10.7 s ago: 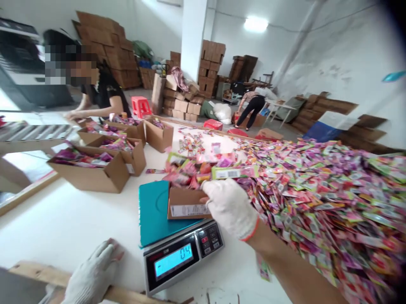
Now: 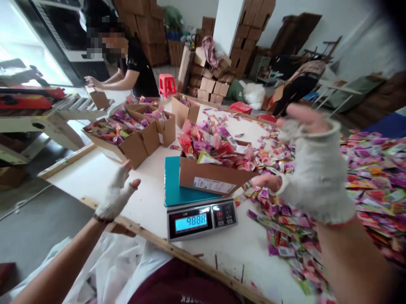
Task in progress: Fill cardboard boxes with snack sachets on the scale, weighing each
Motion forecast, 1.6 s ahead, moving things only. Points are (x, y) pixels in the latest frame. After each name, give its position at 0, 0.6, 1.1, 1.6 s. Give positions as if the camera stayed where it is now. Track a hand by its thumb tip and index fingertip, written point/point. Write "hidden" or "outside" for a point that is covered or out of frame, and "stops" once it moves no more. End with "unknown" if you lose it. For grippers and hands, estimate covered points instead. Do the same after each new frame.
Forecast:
left hand: (137, 177)/(128, 163) (202, 173)/(189, 134) (193, 183)/(184, 136) (143, 196)/(130, 182)
right hand: (253, 177)/(288, 110) (187, 154)/(191, 146) unknown

